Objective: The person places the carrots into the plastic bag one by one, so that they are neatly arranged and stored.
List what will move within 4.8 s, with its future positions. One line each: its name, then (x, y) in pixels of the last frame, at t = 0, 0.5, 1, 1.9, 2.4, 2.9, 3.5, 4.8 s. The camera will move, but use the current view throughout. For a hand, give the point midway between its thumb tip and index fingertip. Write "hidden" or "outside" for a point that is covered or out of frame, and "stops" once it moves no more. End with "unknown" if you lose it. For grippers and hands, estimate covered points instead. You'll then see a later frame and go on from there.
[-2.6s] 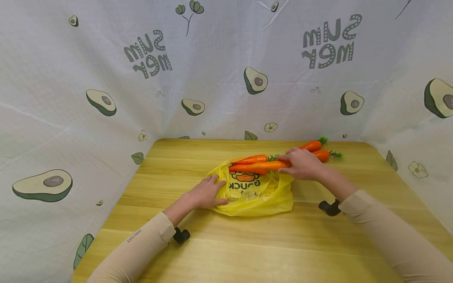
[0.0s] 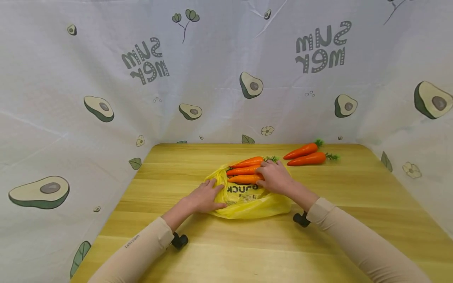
right hand: (265, 180) (264, 181) (264, 178) (286, 159) (301, 154) (311, 155) (318, 157) (326, 160)

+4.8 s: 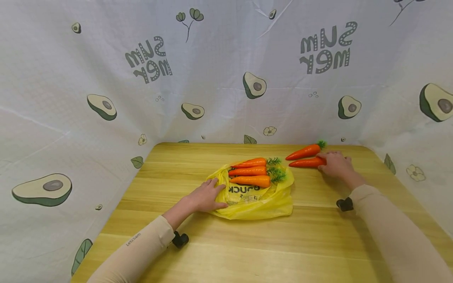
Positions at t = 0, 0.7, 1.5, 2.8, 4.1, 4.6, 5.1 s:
orange toy carrot: (310, 163) (309, 162) (307, 159) (294, 162) (265, 176) (253, 180) (251, 185)
right hand: (328, 162) (328, 162) (325, 159) (309, 163) (280, 177) (272, 182) (268, 189)

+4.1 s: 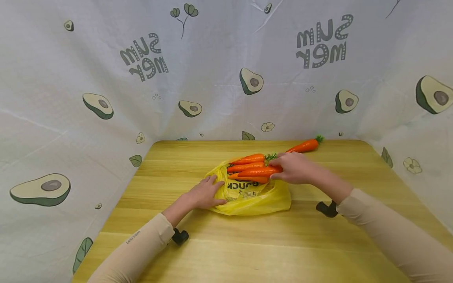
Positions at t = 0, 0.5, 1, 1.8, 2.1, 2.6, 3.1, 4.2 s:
orange toy carrot: (263, 171) (251, 177) (249, 181) (247, 184) (248, 185) stops
right hand: (278, 173) (270, 178) (267, 185) (266, 188) (266, 188) (265, 186) (267, 179) (301, 149)

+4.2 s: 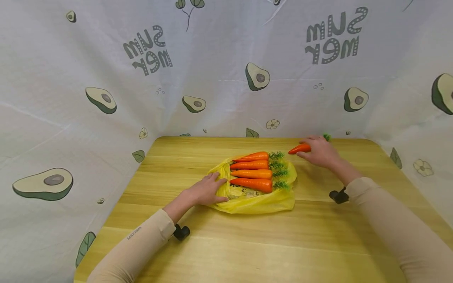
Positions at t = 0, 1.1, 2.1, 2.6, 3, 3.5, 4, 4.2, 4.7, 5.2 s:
orange toy carrot: (302, 148) (305, 147) (306, 151) (307, 153) (306, 153) (308, 152) (306, 152) (305, 152) (301, 153) (295, 156)
right hand: (308, 149) (317, 147) (325, 149) (328, 151) (328, 153) (329, 153) (326, 153) (324, 153) (319, 153) (312, 157)

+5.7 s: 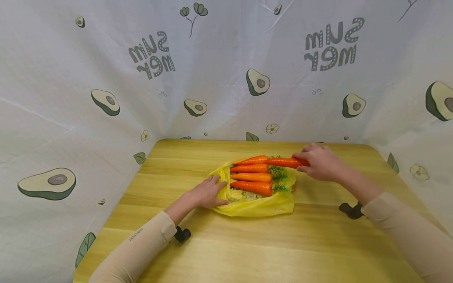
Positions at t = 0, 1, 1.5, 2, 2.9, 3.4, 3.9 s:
orange toy carrot: (287, 163) (270, 176) (261, 184) (252, 190) (248, 195) (250, 197) (251, 199)
right hand: (303, 166) (288, 178) (278, 185) (267, 192) (266, 199) (270, 199) (272, 201)

